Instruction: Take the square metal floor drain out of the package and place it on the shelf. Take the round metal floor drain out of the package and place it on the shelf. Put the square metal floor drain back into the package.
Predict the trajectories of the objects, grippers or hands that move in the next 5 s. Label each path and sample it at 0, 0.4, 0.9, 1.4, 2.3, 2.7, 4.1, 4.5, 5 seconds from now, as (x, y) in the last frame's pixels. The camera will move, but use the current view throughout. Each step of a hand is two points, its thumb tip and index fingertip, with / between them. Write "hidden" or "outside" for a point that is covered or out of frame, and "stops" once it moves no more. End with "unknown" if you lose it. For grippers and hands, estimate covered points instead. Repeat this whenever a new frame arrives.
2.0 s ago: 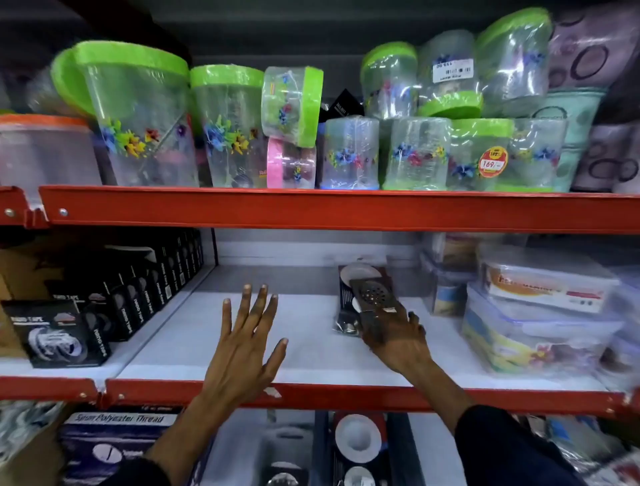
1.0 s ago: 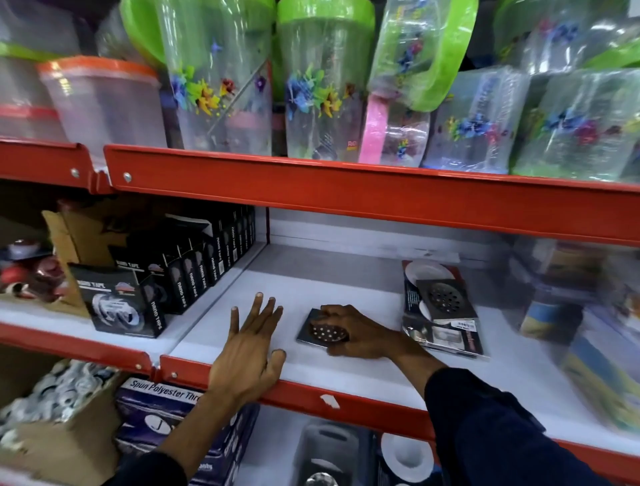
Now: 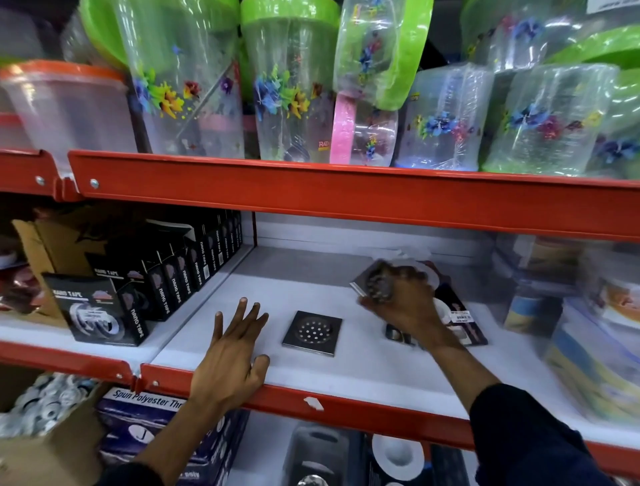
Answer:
square metal floor drain: (376, 284) (309, 326) (316, 332) stops
packaged white drain strainer set: (440, 307) (440, 307) (440, 307) (436, 301) (435, 331) (432, 336) stops
shiny floor drain with round strainer: (311, 480) (311, 480) (311, 480) (311, 480) (311, 480) (311, 480) (309, 485) outside outside
left hand: (260, 355)/(264, 312) (260, 355)/(264, 312) (272, 350)/(276, 309) (403, 304)/(399, 315) (412, 347)/(401, 328) (347, 341)/(337, 298) (267, 352)/(266, 312) (264, 354)/(265, 313) (266, 352)/(262, 308)
right hand: (358, 299)/(373, 283) (294, 350)/(304, 326) (333, 320)/(343, 281) (461, 308)/(466, 318) (473, 375)/(477, 371) (403, 337)/(419, 292) outside/(308, 451) outside/(308, 465) (306, 378)/(309, 346)

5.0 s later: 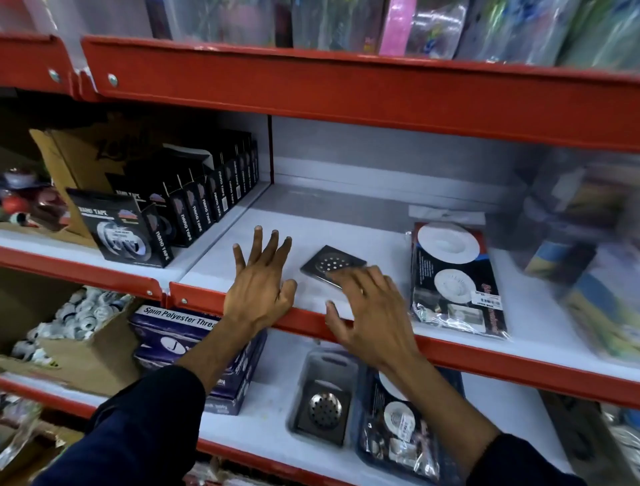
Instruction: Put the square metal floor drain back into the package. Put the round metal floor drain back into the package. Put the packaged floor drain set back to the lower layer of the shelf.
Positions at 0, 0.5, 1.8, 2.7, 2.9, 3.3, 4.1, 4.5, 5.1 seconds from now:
square metal floor drain: (332, 266) (329, 264) (321, 411) (333, 418) stops
packaged white drain strainer set: (453, 275) (453, 275) (453, 275) (458, 275) (464, 275) (471, 358) (422, 433) (434, 428) (434, 428)
packaged white drain strainer set: (619, 364) (619, 364) (619, 364) (619, 364) (619, 364) (619, 364) (619, 364) (619, 364) (518, 304)
left hand: (289, 278)/(285, 238) (288, 279)/(285, 237) (287, 280)/(286, 242) (421, 284)/(418, 274) (422, 282)/(417, 271) (418, 395)/(413, 361) (383, 453)/(383, 435) (392, 389)/(409, 389) (421, 282)/(414, 288)
right hand: (329, 302)/(333, 273) (323, 285)/(341, 243) (318, 402)/(313, 370) (488, 286)/(497, 295) (515, 289)/(509, 291) (531, 419)/(507, 382) (464, 470)/(463, 450) (509, 406)/(500, 394) (495, 296)/(497, 305)

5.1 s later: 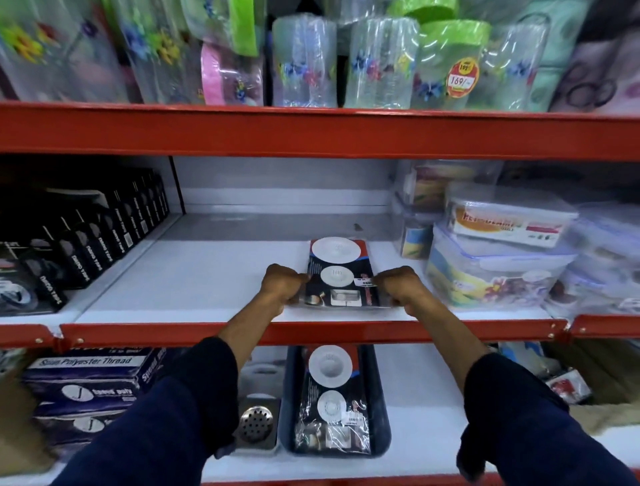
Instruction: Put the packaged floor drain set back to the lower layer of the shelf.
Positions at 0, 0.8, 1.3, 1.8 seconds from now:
packaged white drain strainer set: (338, 274) (342, 427) (338, 387) (332, 387)
left hand: (311, 278)/(305, 285) (297, 466)/(299, 454) (304, 406)/(305, 391) (278, 407)/(289, 396)
right hand: (371, 278)/(376, 286) (390, 474)/(388, 462) (371, 413)/(372, 401) (371, 418)/(358, 395)

